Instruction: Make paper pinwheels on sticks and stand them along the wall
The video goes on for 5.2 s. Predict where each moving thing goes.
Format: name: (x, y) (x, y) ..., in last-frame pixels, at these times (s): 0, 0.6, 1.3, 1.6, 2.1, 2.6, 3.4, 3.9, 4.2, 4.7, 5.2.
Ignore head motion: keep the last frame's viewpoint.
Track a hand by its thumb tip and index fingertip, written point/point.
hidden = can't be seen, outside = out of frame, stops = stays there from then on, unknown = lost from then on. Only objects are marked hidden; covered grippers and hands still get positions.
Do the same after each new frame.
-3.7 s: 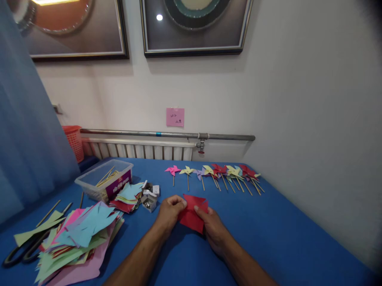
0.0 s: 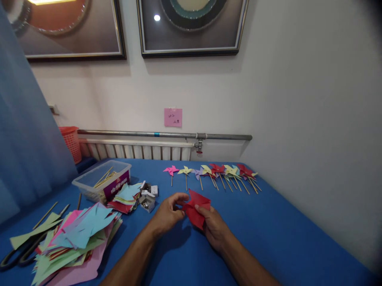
left hand: (185, 214)/(189, 199) (186, 218)/(193, 217) (187, 211)/(188, 213) (187, 210)/(185, 198) (189, 210)/(186, 211) (191, 209)/(185, 212) (191, 213)/(186, 210) (192, 212)/(185, 211) stops

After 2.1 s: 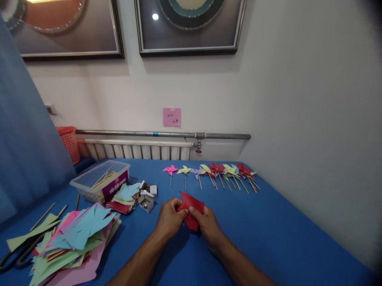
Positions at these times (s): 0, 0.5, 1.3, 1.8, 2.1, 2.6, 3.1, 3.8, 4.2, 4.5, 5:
right hand: (188, 206)/(187, 211) (188, 206)/(189, 211) (189, 205)/(188, 208) (187, 206)/(186, 207) (187, 207)/(186, 206) (188, 207)/(187, 209) (187, 206)/(186, 208) (200, 196)/(189, 204) (191, 202)/(189, 206) (187, 207)/(188, 207) (187, 209)/(190, 210)

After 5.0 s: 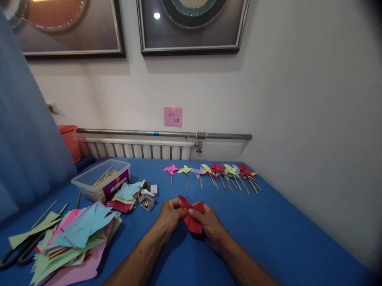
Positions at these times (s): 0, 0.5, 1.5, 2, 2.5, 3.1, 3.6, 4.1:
red paper pinwheel: (192, 214) (192, 214) (191, 214) (184, 205) (183, 204) (185, 206) (189, 209) (190, 210)
left hand: (189, 210)/(183, 210) (190, 205)/(184, 209) (190, 208)/(183, 210) (181, 201)/(178, 203) (183, 201)/(178, 204) (187, 202)/(182, 206) (188, 204)/(184, 208) (190, 207)/(184, 209)
right hand: (188, 208)/(191, 210) (189, 208)/(189, 210) (187, 207)/(190, 210) (191, 206)/(184, 203) (189, 207)/(185, 203) (186, 207)/(187, 209) (188, 207)/(184, 202) (188, 206)/(185, 203)

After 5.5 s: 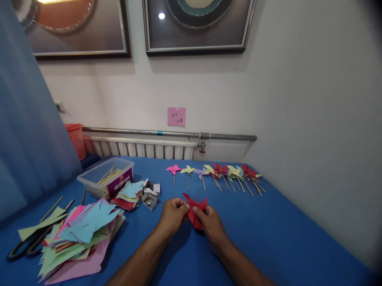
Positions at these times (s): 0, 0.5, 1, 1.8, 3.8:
red paper pinwheel: (195, 211) (196, 211) (197, 210) hidden (193, 196)
left hand: (190, 205)/(188, 209) (188, 207)/(189, 211) (190, 209)/(186, 210) (181, 207)/(181, 207) (193, 221)/(192, 218)

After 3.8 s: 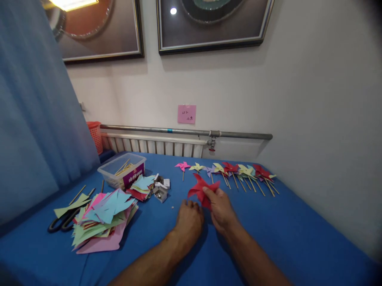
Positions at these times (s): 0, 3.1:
red paper pinwheel: (202, 191) (205, 205)
left hand: (201, 215)/(200, 212) (180, 205)/(183, 208)
right hand: (201, 185)/(202, 189) (204, 200)/(205, 203)

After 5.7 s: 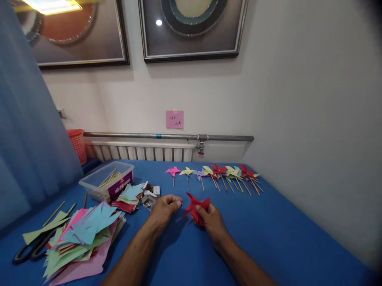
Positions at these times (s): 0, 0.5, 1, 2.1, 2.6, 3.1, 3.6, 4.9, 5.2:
small metal thumbtack: (180, 203) (190, 211) (190, 211) hidden hidden hidden hidden hidden hidden
left hand: (178, 203)/(181, 207) (188, 210)/(189, 214) (189, 210)/(189, 215) (188, 209)/(188, 214) (187, 209)/(188, 213) (186, 208)/(188, 213) (187, 209)/(188, 213) (192, 210)/(186, 212) (191, 210)/(189, 209)

